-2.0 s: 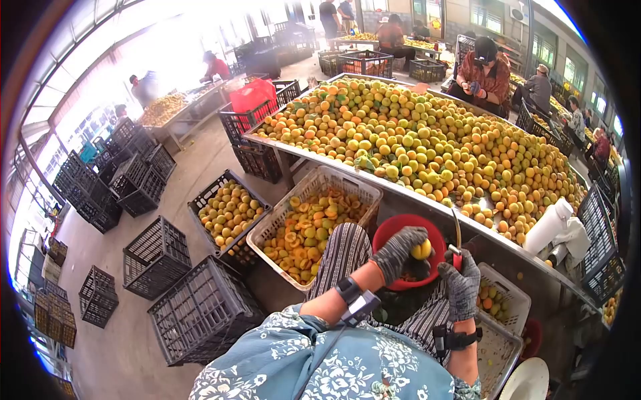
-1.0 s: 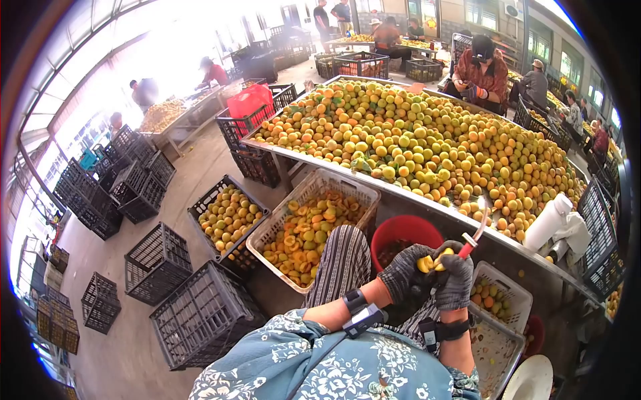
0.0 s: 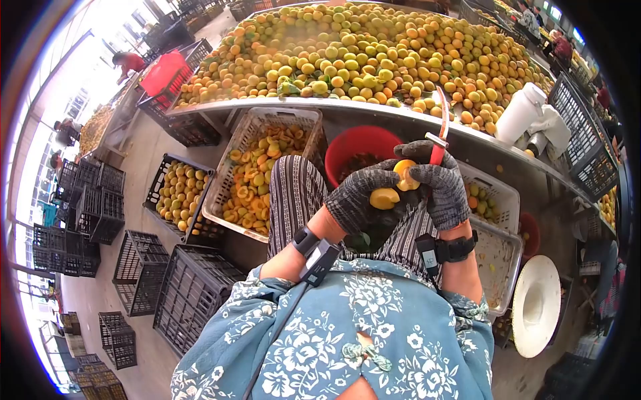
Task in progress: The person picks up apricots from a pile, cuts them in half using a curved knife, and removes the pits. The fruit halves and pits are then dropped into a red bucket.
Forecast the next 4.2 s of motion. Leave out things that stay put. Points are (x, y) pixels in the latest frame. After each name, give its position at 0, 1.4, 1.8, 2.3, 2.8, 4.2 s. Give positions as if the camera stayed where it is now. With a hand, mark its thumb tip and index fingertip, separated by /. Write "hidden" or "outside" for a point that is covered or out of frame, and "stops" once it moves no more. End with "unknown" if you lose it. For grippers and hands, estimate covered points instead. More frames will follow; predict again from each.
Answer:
curved knife with red handle: (438, 143) (462, 142) (460, 143) (416, 161) (381, 170) (454, 80)
yellow apricot: (396, 186) (405, 197) (402, 192) (383, 176) (366, 190) hidden
left hand: (393, 173)/(405, 166) (413, 220)/(426, 195) (412, 217)/(420, 189) (394, 193)/(399, 176) (364, 152)/(380, 167) (385, 96)/(387, 98)
right hand: (419, 172)/(409, 150) (426, 156)/(420, 146) (444, 141)/(434, 140) (401, 175)/(394, 160) (383, 180)/(382, 168) (450, 86)/(455, 83)

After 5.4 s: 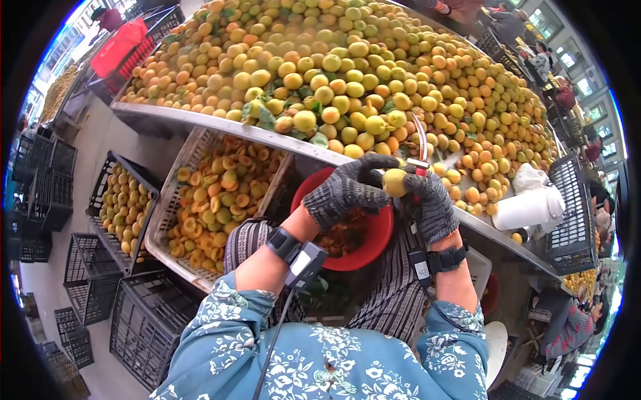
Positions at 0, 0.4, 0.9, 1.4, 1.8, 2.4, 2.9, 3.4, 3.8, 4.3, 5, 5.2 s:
curved knife with red handle: (420, 165) (409, 182) (383, 208) (381, 198) (382, 195) (377, 202) (386, 200) (377, 211) (381, 205) (377, 214) (369, 210) (375, 213)
yellow-green apricot: (395, 182) (362, 161) (368, 166) (372, 175) (379, 177) (373, 175) (379, 185) (370, 175) (377, 185) stops
left hand: (388, 196)/(392, 163) (354, 155)/(368, 145) (360, 160)/(375, 153) (362, 169)/(369, 162) (371, 174)/(381, 172) (363, 172)/(372, 170) (369, 175)/(378, 178) (360, 165)/(367, 170) (370, 172)/(380, 177) (365, 164)/(377, 177) (364, 168)/(377, 182) (366, 170)/(379, 183)
right hand: (409, 177)/(402, 172) (411, 189)/(398, 188) (386, 216)/(378, 209) (389, 202)/(379, 201) (384, 201)/(372, 199) (379, 206)/(370, 204) (383, 205)/(375, 200) (377, 217)/(367, 214) (380, 208)/(372, 207) (370, 225)/(364, 216) (366, 215)/(357, 211) (369, 216)/(363, 216)

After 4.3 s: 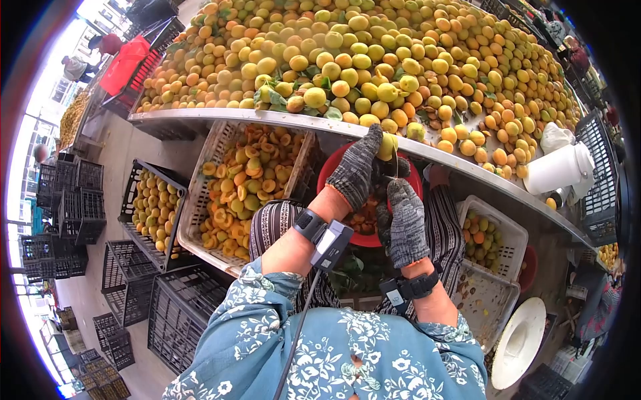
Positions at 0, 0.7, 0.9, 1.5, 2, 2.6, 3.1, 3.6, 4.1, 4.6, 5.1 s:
curved knife with red handle: (396, 178) (388, 175) (394, 177) (390, 179) (390, 180) (392, 179) (399, 185) (425, 149) (413, 156) (420, 166) (422, 162)
yellow-green apricot: (387, 146) (383, 149) (387, 149) (384, 150) (389, 157) (390, 160) (394, 161) (394, 158) (395, 178) (402, 181) (401, 189)
left hand: (377, 128)/(392, 140) (376, 132)/(392, 145) (379, 133)/(395, 146) (373, 126)/(385, 138) (384, 129)/(392, 147) (382, 139)/(392, 157) (392, 147)/(393, 141) (385, 139)/(397, 154) (394, 159)/(402, 158) (404, 167)/(412, 177) (401, 178)/(405, 170)
right hand: (390, 190)/(383, 182) (385, 180)/(376, 177) (388, 181)/(382, 182) (388, 184)/(378, 183) (386, 184)/(386, 174) (390, 184)/(388, 167) (397, 188)/(391, 191) (410, 156)/(414, 147) (404, 164)/(408, 154) (411, 179)/(414, 167) (412, 172)/(417, 161)

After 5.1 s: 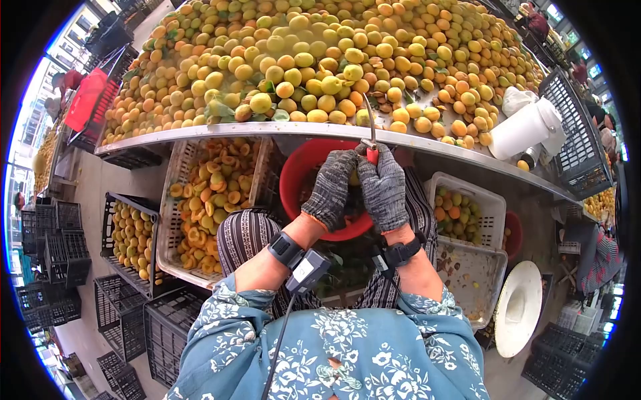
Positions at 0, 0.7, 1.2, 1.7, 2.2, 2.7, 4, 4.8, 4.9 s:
curved knife with red handle: (371, 146) (418, 151) (402, 146) (443, 127) (435, 131) (420, 128) (415, 130) (353, 166) (380, 156)
yellow-green apricot: (355, 176) (368, 165) (341, 175) (355, 182) (357, 186) (362, 192) (349, 180) (268, 147) (216, 151)
left hand: (353, 166)/(357, 157) (334, 143)/(356, 150) (331, 143)/(351, 153) (361, 185)/(375, 161) (367, 185)/(373, 163) (370, 162)/(373, 165) (339, 143)/(360, 156) (244, 110)/(265, 117) (190, 124)/(210, 125)
right hand: (361, 158)/(365, 146) (394, 166)/(390, 151) (374, 162)/(379, 144) (410, 120)/(409, 117) (397, 127)/(402, 117) (384, 126)/(395, 120) (410, 118)/(397, 123) (341, 175)/(348, 165) (361, 163)/(370, 152)

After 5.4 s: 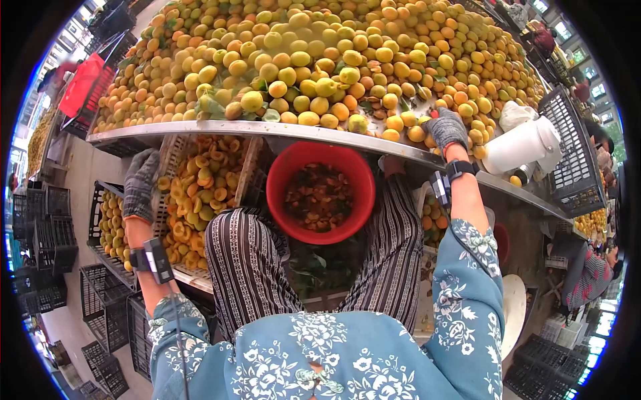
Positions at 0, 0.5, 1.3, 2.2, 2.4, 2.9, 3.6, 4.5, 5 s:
curved knife with red handle: (434, 113) (412, 128) (384, 143) (375, 172) (363, 220) (356, 185) (343, 185) (353, 157) (342, 177)
yellow-orange apricot: hidden (378, 147) (340, 160) (327, 154) (321, 147) (321, 146) (327, 146) (339, 142) (336, 145)
left hand: (154, 152)/(155, 150) (355, 143)/(365, 143) (348, 177)/(336, 151) (336, 167)/(324, 140) (332, 165)/(327, 133) (312, 141)/(330, 133) (321, 145)/(335, 129) (332, 151)/(344, 152) (325, 149)/(335, 141)
right hand: (425, 121)/(436, 114) (389, 159)/(385, 127) (362, 154)/(362, 146) (354, 190)/(351, 190) (353, 234)/(350, 222) (357, 191)/(354, 183) (344, 189)/(335, 188) (343, 166)/(338, 160) (334, 183)/(330, 173)

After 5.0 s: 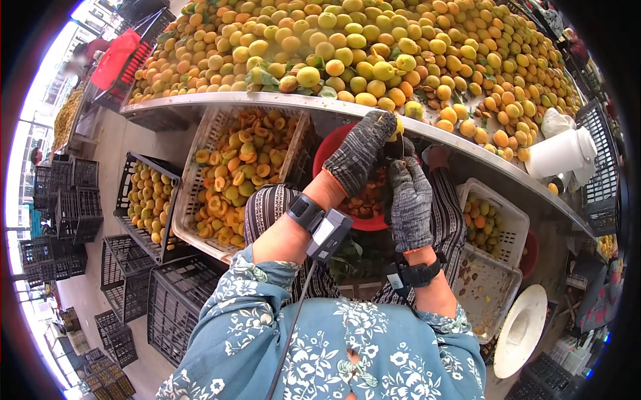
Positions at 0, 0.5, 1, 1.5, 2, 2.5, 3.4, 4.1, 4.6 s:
curved knife with red handle: (403, 159) (404, 156) (407, 148) (405, 152) (404, 157) (395, 157) (439, 152) (448, 144) (494, 140)
yellow-orange apricot: (397, 127) (400, 129) (403, 134) (401, 137) (401, 136) (395, 138) (394, 141) (408, 148) (401, 167)
left hand: (387, 129)/(395, 124) (393, 121)/(401, 119) (397, 125)/(406, 126) (391, 122)/(400, 127) (397, 125)/(405, 126) (387, 119)/(397, 127) (393, 126)/(404, 140) (390, 132)/(406, 143) (398, 139)/(413, 150)
right hand: (395, 164)/(390, 155) (400, 162)/(392, 159) (402, 152)/(397, 147) (400, 156)/(391, 152) (397, 162)/(392, 154) (390, 163)/(394, 153) (417, 166)/(426, 151) (428, 165)/(422, 143) (468, 136)/(463, 125)

